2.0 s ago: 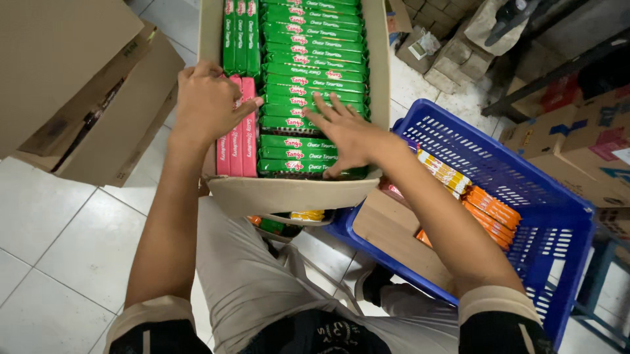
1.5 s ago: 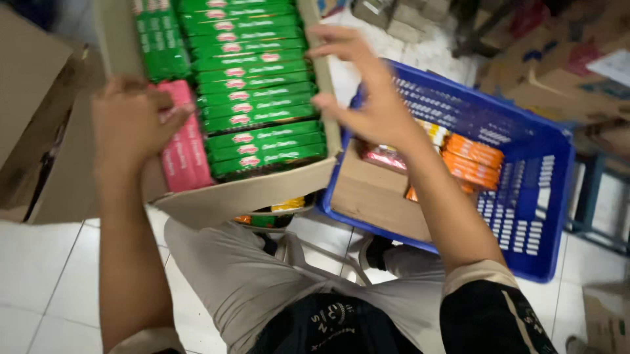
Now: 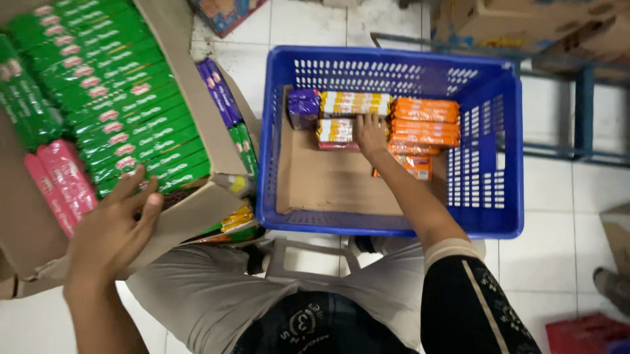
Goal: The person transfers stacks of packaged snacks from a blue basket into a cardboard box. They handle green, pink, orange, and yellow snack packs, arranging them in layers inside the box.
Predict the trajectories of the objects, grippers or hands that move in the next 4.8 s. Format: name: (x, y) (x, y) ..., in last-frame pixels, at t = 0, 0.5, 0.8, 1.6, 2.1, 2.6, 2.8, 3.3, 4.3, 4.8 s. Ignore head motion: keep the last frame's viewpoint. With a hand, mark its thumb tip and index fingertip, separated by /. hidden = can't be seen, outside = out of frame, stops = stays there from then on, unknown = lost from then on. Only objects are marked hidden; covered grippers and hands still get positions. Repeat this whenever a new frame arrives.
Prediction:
yellow and white Tango wafer stack: (344, 130) (322, 97) (90, 110) outside outside outside stops
yellow and white Tango wafer stack: (354, 103) (354, 103) (354, 103) (354, 103) (354, 103) (354, 103) (354, 103) (357, 97) (331, 101) (76, 130)
left hand: (160, 200)/(161, 188) (164, 196)/(159, 188) (156, 197)/(145, 190) (175, 191)/(156, 191) (167, 195)/(152, 197) (165, 198)/(142, 204) (169, 194)/(148, 191) (164, 193)/(161, 190) (184, 199)/(158, 165) (73, 184)/(38, 138)
right hand: (364, 131)/(359, 119) (354, 125)/(364, 89) (169, 150)/(156, 81) outside/(2, 33) outside unknown

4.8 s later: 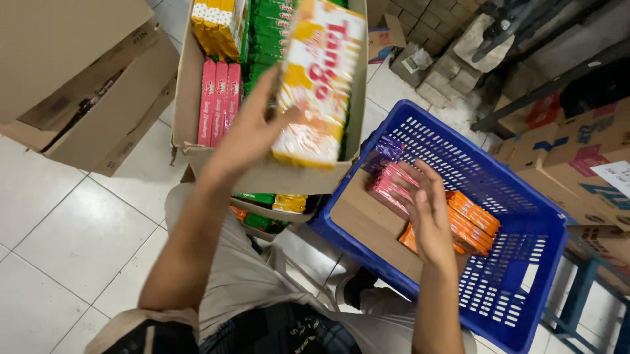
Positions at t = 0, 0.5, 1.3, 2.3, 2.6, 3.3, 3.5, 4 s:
yellow and white Tango wafer stack: (317, 84) (274, 91) hidden (281, 89) stops
orange Tango wafer stack: (471, 234) (471, 234) (475, 242) (433, 212) (407, 126) (324, 87) (317, 85) (318, 82)
left hand: (311, 117)/(292, 72) (265, 106)/(266, 99) unknown
right hand: (422, 196)/(418, 168) (418, 240)/(423, 237) (461, 231)/(463, 224) (462, 228)/(458, 206) (467, 213)/(444, 178) (451, 221)/(448, 225) (445, 227)/(472, 223) (471, 218)/(472, 211)

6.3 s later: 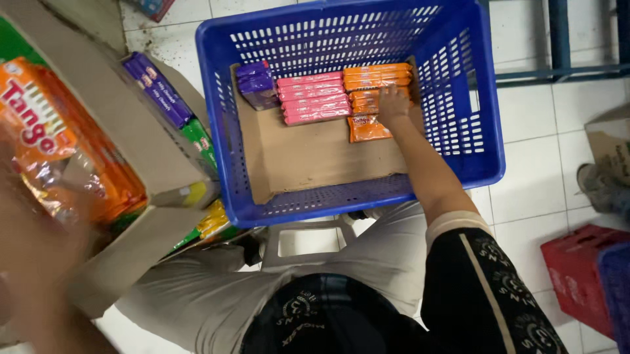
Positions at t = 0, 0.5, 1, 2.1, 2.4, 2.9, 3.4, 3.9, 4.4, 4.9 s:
orange Tango wafer stack: (374, 101) (380, 106) (368, 118) outside outside outside outside stops
orange Tango wafer stack: (372, 128) (372, 128) (372, 128) (365, 136) (377, 129) (376, 125) (370, 136) (321, 68) (207, 166) outside
left hand: (46, 190)/(33, 154) (138, 212)/(98, 172) (142, 230)/(109, 190) outside outside (105, 221)/outside (99, 214)/outside (107, 217)/outside (191, 268)/(120, 255) outside
right hand: (374, 124)/(383, 91) (373, 107)/(370, 94) (380, 130)/(377, 114) (320, 137)/(323, 128) (365, 157)/(367, 120) (369, 161)/(360, 129) (349, 147)/(356, 127) (313, 72)/(303, 48) (190, 148)/(181, 151) (291, 143)/(306, 116)

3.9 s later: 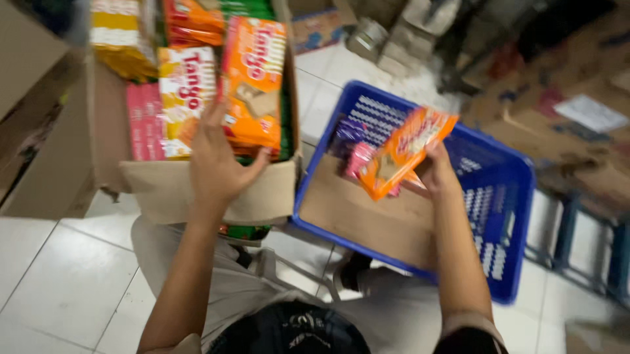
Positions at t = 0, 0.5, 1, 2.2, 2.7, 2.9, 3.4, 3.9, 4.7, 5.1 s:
orange Tango wafer stack: (408, 152) (341, 165) (129, 90) (195, 102) (167, 111) (167, 111) (167, 111) (167, 111) (179, 108) outside
pink wafer pack stack: (359, 164) (359, 164) (359, 164) (377, 186) outside outside outside stops
left hand: (266, 156)/(224, 109) (322, 217)/(307, 178) (123, 151)/(102, 131) (205, 171)/(172, 120) (221, 171)/(191, 131) (224, 172)/(191, 129) (225, 173)/(190, 132) (217, 165)/(177, 128) (191, 127)/(165, 124) outside
right hand: (416, 150)/(411, 134) (379, 144)/(337, 145) (363, 189)/(379, 177) (375, 197)/(381, 180) outside outside (226, 18)/outside (329, 149)/(338, 124) (331, 233)/(341, 230) (332, 234)/(343, 234)

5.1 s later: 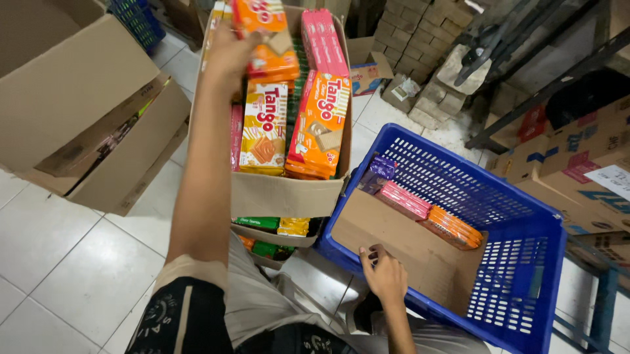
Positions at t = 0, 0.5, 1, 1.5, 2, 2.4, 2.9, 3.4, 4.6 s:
yellow and white Tango wafer stack: (265, 126) (265, 126) (260, 122) (250, 116) (218, 124) (203, 132) (197, 120) stops
orange Tango wafer stack: (309, 174) (309, 174) (309, 174) (309, 174) (309, 174) (309, 174) (309, 174) (309, 174) (293, 112)
orange Tango wafer stack: (320, 122) (320, 122) (320, 122) (320, 122) (320, 122) (320, 122) (320, 122) (317, 115) (358, 114)
orange Tango wafer stack: (266, 37) (283, 40) stops
left hand: (266, 35)/(248, 30) (295, 103)/(273, 76) (281, 145)/(254, 102) (248, 128)/(245, 106) (189, 130)/(185, 113) (187, 136)/(198, 125) (178, 134)/(183, 128) (274, 165)/(264, 137) (289, 151)/(285, 89)
right hand: (363, 256)/(372, 259) (364, 254)/(371, 259) (364, 254)/(370, 257) (222, 170)/(244, 135) (204, 147)/(245, 116) (206, 159)/(230, 127) (202, 193)/(215, 146) (296, 153)/(339, 109) (376, 161)/(382, 129)

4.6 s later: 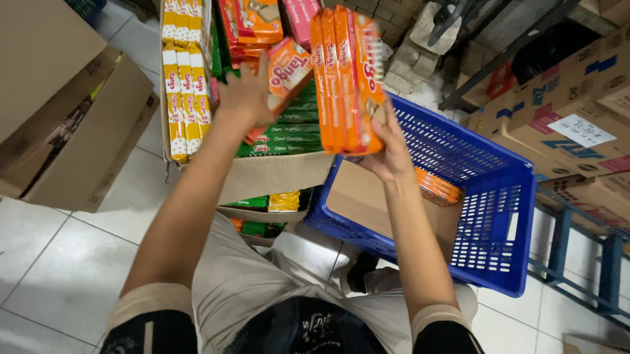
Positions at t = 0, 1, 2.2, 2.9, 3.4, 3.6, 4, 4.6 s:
orange Tango wafer stack: (276, 84) (254, 76) (236, 50) (287, 44) (287, 65) (281, 72) (274, 93) (274, 104)
orange Tango wafer stack: (348, 81) (281, 122) (281, 136) stops
left hand: (276, 126)/(265, 58) (259, 162)/(223, 109) (290, 179)/(268, 133) (276, 99)/(261, 40) (268, 106)/(275, 53) (264, 109)/(272, 57) (264, 121)/(271, 83) (284, 151)/(258, 103)
right hand: (373, 128)/(374, 94) (322, 148)/(296, 96) (259, 96)/(254, 33) (326, 65)/(336, 47) (304, 102)/(347, 13) (307, 106)/(318, 49) (304, 118)/(299, 71) (308, 142)/(310, 91)

